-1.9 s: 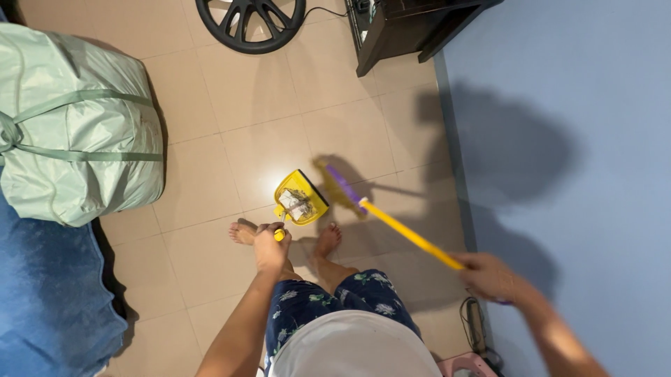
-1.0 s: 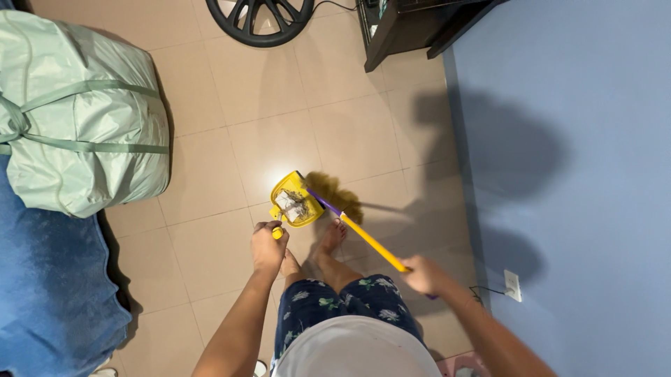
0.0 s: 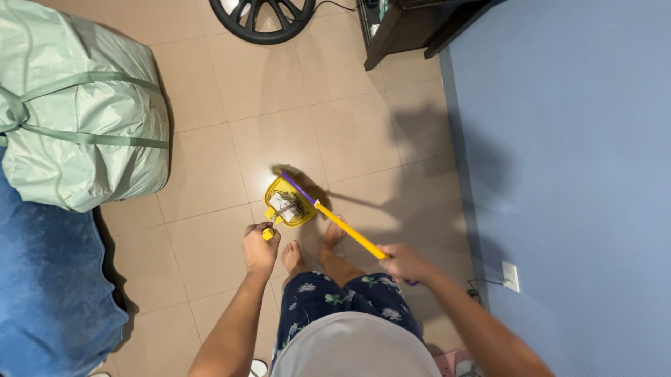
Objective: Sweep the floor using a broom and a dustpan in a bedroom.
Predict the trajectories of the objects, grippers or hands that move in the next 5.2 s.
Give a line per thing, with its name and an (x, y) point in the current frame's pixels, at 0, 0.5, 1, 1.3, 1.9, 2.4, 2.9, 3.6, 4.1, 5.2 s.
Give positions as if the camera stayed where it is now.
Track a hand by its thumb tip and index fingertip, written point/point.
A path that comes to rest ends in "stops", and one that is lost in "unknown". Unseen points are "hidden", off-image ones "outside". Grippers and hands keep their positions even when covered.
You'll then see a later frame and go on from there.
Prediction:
yellow and purple broom: (330, 215) (422, 171) (328, 243) (386, 221) (319, 251) (248, 156) (292, 217) (331, 244) (294, 280) (340, 253)
yellow long-handled dustpan: (287, 203) (287, 199) (277, 206) (276, 209) (259, 226) (227, 238) (215, 244) (235, 255) (235, 265) (242, 265)
left hand: (275, 232)/(269, 224) (270, 238)/(266, 228) (269, 238)/(265, 228) (260, 253)/(255, 242) (254, 261)/(249, 250) (223, 291)/(214, 286) (210, 282)/(203, 277) (206, 294)/(200, 286) (232, 296)/(224, 287) (227, 302)/(221, 294)
right hand: (382, 263)/(374, 248) (463, 232)/(458, 217) (385, 310)/(373, 296) (456, 311)/(448, 292) (374, 304)/(364, 289) (311, 197)/(302, 182) (341, 250)/(338, 247) (403, 312)/(394, 290) (342, 329)/(337, 322) (409, 332)/(399, 309)

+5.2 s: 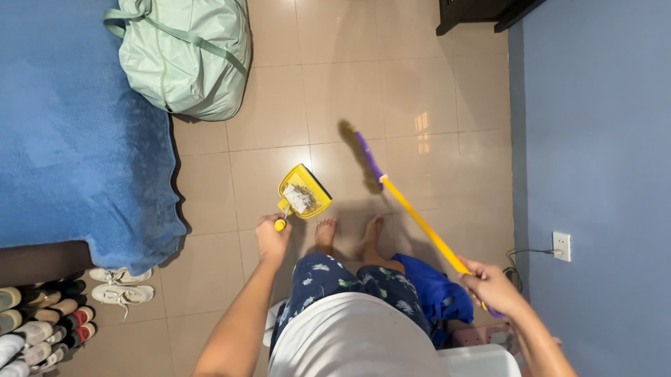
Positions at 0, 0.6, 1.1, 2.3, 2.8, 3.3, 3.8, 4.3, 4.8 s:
yellow and purple broom: (397, 196) (338, 217) (403, 153) outside outside outside outside outside outside
yellow long-handled dustpan: (303, 194) (299, 205) (325, 165) outside outside outside outside outside outside
left hand: (287, 224)/(281, 216) (286, 225)/(280, 218) (299, 198)/(289, 195) outside outside outside outside outside outside
right hand: (460, 276)/(451, 256) (386, 270)/(373, 256) (432, 252)/(426, 225) outside outside outside outside outside outside

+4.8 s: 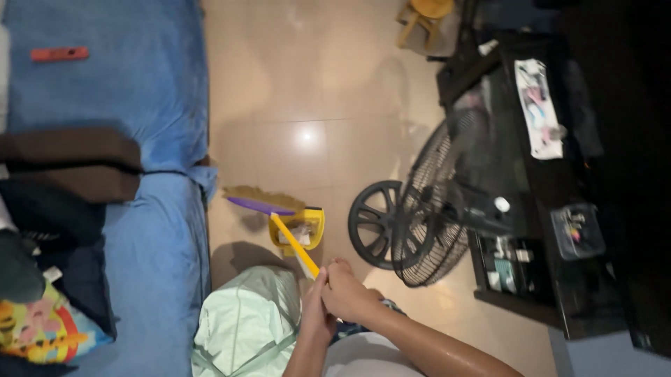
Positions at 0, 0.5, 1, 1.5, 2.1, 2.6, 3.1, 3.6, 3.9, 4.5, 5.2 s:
yellow and purple broom: (282, 227) (309, 248) (357, 281) (376, 287) (373, 280) (452, 322) (493, 348) (474, 313) (503, 271) (541, 195) (518, 214)
yellow long-handled dustpan: (299, 232) (319, 248) (370, 274) (381, 283) (390, 279) (468, 316) (510, 340) (490, 309) (510, 266) (533, 191) (511, 143)
black pedestal fan: (435, 209) (435, 209) (452, 221) (505, 304) outside outside outside outside stops
left hand: (319, 271)/(333, 269) (330, 296)/(329, 301) (379, 348)/(381, 351) (393, 355)/(390, 358) (366, 336)/(368, 339) outside outside (477, 376)/outside (502, 328)/(500, 334) (506, 238)/(509, 250) (473, 154)/(472, 162)
right hand: (325, 280)/(328, 273) (526, 224)/(527, 216) (511, 210)/(505, 218) (629, 342)/(622, 340) outside outside outside outside (547, 351)/(535, 337) (534, 255)/(524, 235) (501, 249)/(499, 246)

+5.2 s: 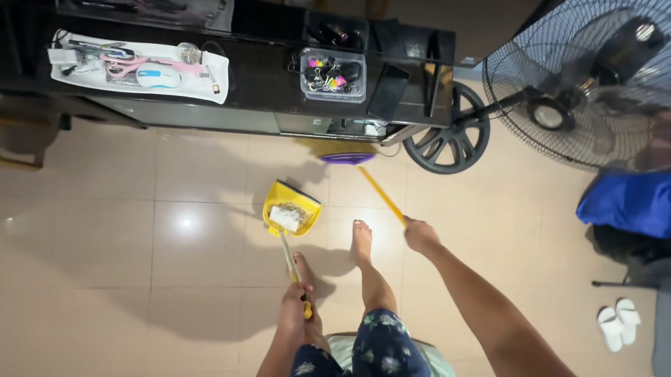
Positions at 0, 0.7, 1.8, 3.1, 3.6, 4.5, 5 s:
yellow and purple broom: (370, 179) (374, 210) (395, 232) (370, 229) (426, 245) (337, 264) (291, 186)
yellow long-handled dustpan: (290, 212) (330, 184) (336, 182) (318, 195) (314, 210) (282, 253) (274, 261)
left hand: (301, 286)/(310, 288) (333, 215)/(328, 211) (329, 207)/(326, 202) (311, 221)/(309, 216) (297, 248)/(299, 239) (296, 275)/(291, 268) (295, 290)/(289, 286)
right hand: (407, 228)/(402, 218) (424, 276)/(413, 264) (445, 315)/(436, 300) (396, 272)/(390, 271) (483, 326)/(472, 311) (389, 295)/(380, 290) (351, 201)/(343, 194)

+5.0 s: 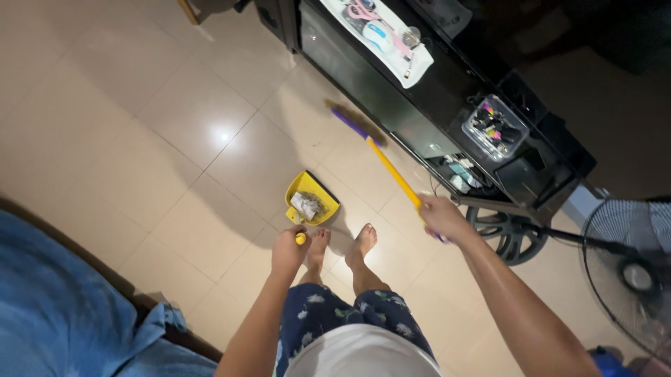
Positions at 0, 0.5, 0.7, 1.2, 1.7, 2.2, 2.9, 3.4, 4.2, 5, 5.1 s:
yellow and purple broom: (381, 156) (340, 178) (343, 209) (461, 264) (405, 256) (285, 180) (255, 237) (247, 98) (272, 121) (332, 123) (305, 113)
yellow long-handled dustpan: (310, 201) (300, 191) (301, 193) (343, 187) (318, 142) (303, 132) (302, 83) (285, 47) (286, 62) (288, 41) (286, 41)
left hand: (308, 238)/(305, 230) (303, 224)/(298, 218) (303, 223)/(298, 217) (317, 209)/(314, 202) (290, 153)/(295, 148) (283, 151)/(286, 148) (274, 76)/(283, 77) (261, 65)/(269, 65) (259, 59)/(266, 58) (257, 38)/(261, 37) (258, 40)/(262, 39)
right hand: (420, 211)/(414, 200) (367, 228)/(372, 229) (391, 257)/(381, 251) (515, 358)/(505, 343) (392, 290)/(385, 287) (242, 250)/(246, 237) (222, 265)/(215, 261) (195, 136)/(199, 131) (230, 148)/(230, 144) (301, 151)/(300, 152) (280, 149)/(281, 149)

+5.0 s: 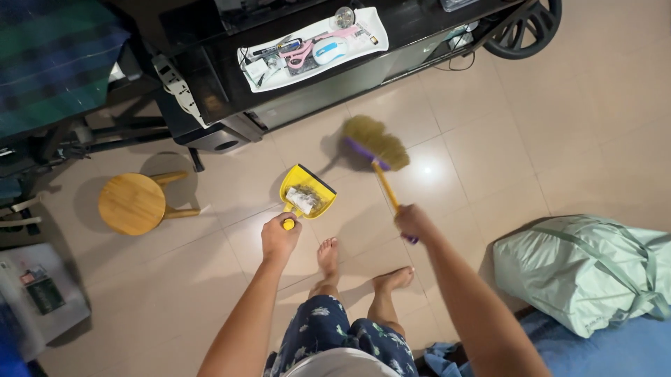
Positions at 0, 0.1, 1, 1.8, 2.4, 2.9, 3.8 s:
yellow and purple broom: (381, 176) (363, 198) (374, 204) (276, 241) outside outside outside
yellow long-handled dustpan: (306, 194) (305, 195) (307, 197) (265, 271) outside outside outside
left hand: (297, 222)/(294, 217) (298, 221)/(295, 217) (296, 226)/(294, 221) (314, 291)/(321, 290) outside outside outside
right hand: (399, 217)/(397, 217) (392, 237)/(389, 234) (397, 246)/(394, 244) (355, 301)/(342, 276) outside outside outside

